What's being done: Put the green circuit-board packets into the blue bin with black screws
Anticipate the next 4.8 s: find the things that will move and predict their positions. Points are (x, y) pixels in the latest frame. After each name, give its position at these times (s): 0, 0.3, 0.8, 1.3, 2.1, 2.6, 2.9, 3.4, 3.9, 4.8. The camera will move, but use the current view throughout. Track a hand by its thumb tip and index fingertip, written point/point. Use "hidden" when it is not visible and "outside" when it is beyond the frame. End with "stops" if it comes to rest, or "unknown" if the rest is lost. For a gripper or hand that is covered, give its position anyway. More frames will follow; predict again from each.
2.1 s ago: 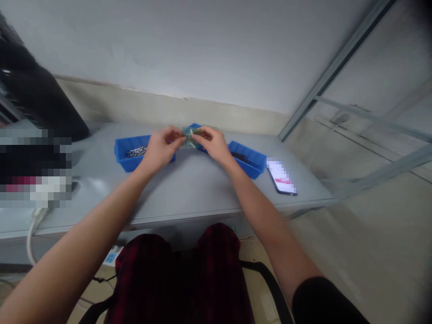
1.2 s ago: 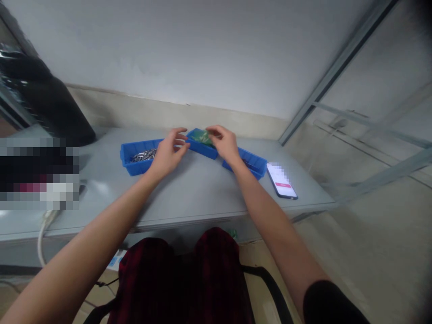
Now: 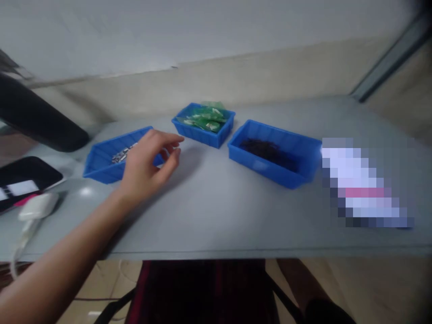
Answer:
green plastic packet: (249, 232) (243, 222) (227, 195) (175, 118) (176, 120) (166, 111) (168, 108) (167, 109) (172, 111) (201, 111)
left hand: (175, 151)/(183, 145) (173, 154)/(183, 148) (171, 141)/(189, 138) (136, 111)/(148, 122) (154, 118)/(156, 114) (136, 108)/(149, 106) (152, 117)/(146, 98) (153, 118)/(152, 114) (146, 112)/(152, 106) (161, 132)/(169, 127)

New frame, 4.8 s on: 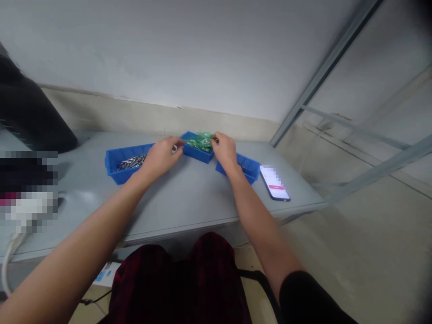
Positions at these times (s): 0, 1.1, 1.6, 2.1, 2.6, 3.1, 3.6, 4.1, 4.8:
handful of black screws: hidden hidden hidden (239, 158) (219, 163) (194, 169) stops
left hand: (183, 148)/(186, 146) (183, 151)/(185, 150) (185, 152)/(187, 151) (185, 153)/(188, 152) (185, 154)/(187, 154) (185, 176)/(183, 181) (182, 172)/(184, 179) (189, 163)/(191, 163) (194, 156)/(192, 156)
right hand: (211, 139)/(210, 142) (235, 167)/(230, 161) (234, 164)/(229, 161) (242, 158)/(234, 156) (210, 163)/(203, 164) (193, 173)/(186, 171) (199, 175)/(190, 170) (196, 164)/(192, 167) (198, 160)/(197, 163)

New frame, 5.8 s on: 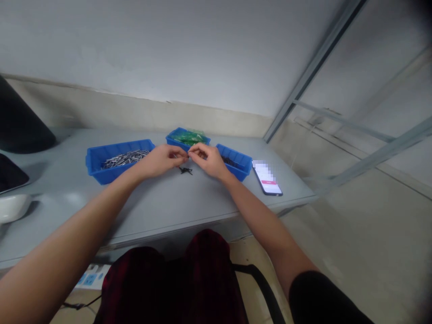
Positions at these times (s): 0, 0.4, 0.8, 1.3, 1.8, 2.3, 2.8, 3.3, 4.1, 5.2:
left hand: (186, 161)/(187, 162) (182, 159)/(183, 160) (183, 160)/(183, 160) (185, 158)/(184, 158) (190, 153)/(190, 154) (187, 153)/(185, 153) (187, 156)/(189, 152) (187, 153)/(190, 152) (183, 161)/(183, 162) (186, 156)/(186, 155)

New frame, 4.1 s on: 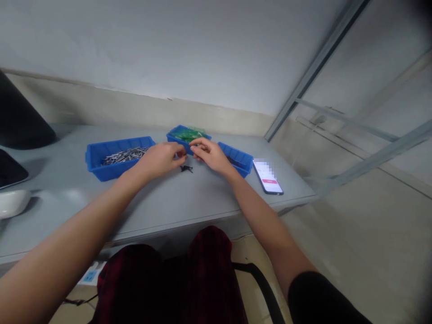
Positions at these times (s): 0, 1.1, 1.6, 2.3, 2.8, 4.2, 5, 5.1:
left hand: (183, 158)/(184, 159) (186, 153)/(187, 152) (186, 155)/(189, 153) (185, 155)/(186, 154) (184, 155)/(185, 153) (189, 171)/(193, 169) (188, 147)/(189, 147) (188, 148)/(189, 147)
right hand: (190, 148)/(189, 148) (189, 147)/(191, 155) (188, 151)/(190, 156) (190, 152)/(188, 148) (192, 151)/(191, 154) (218, 140)/(218, 146) (191, 153)/(191, 157) (191, 152)/(192, 156)

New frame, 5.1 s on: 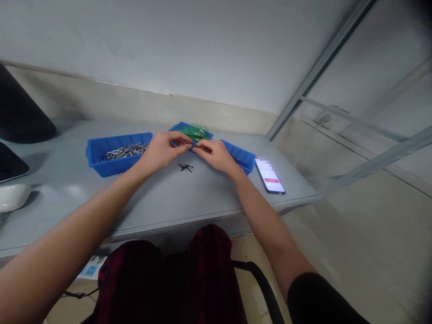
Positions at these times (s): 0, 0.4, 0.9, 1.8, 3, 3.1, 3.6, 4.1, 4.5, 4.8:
left hand: (190, 145)/(191, 144) (189, 143)/(190, 143) (187, 147)/(189, 146) (187, 146)/(187, 146) (190, 147)/(188, 150) (190, 144)/(188, 147) (193, 152)/(191, 154) (190, 154)/(190, 155) (188, 157)/(190, 159) (190, 153)/(192, 151)
right hand: (193, 149)/(194, 153) (195, 147)/(193, 149) (196, 146)/(194, 149) (196, 145)/(195, 144) (192, 151)/(193, 150) (193, 150)/(193, 149) (194, 146)/(195, 148) (191, 152)/(191, 152) (190, 154)/(190, 157) (195, 145)/(195, 150)

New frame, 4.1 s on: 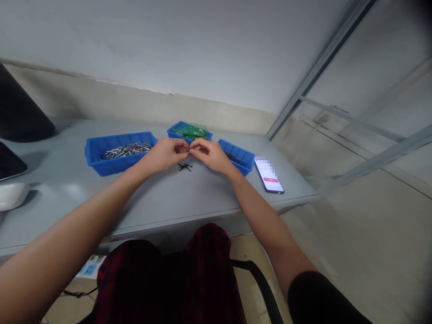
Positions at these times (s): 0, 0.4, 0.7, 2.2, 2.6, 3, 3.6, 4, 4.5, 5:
small black screw: (190, 148) (189, 151) (195, 144) (194, 141) (196, 140) hidden hidden hidden hidden hidden
left hand: (189, 153)/(189, 155) (188, 156)/(189, 158) (189, 152)/(192, 150) (189, 148)/(190, 145) (189, 148)/(191, 146) (186, 170)/(191, 168) (186, 165)/(187, 168) (189, 148)/(192, 147) (189, 139)/(190, 139) (189, 140)/(191, 140)
right hand: (190, 152)/(190, 152) (189, 153)/(190, 156) (194, 144)/(195, 149) (195, 143)/(193, 145) (196, 142)/(195, 144) (223, 133)/(222, 136) (225, 138)/(226, 142) (212, 137)/(210, 137) (194, 149)/(193, 153) (193, 150)/(192, 153)

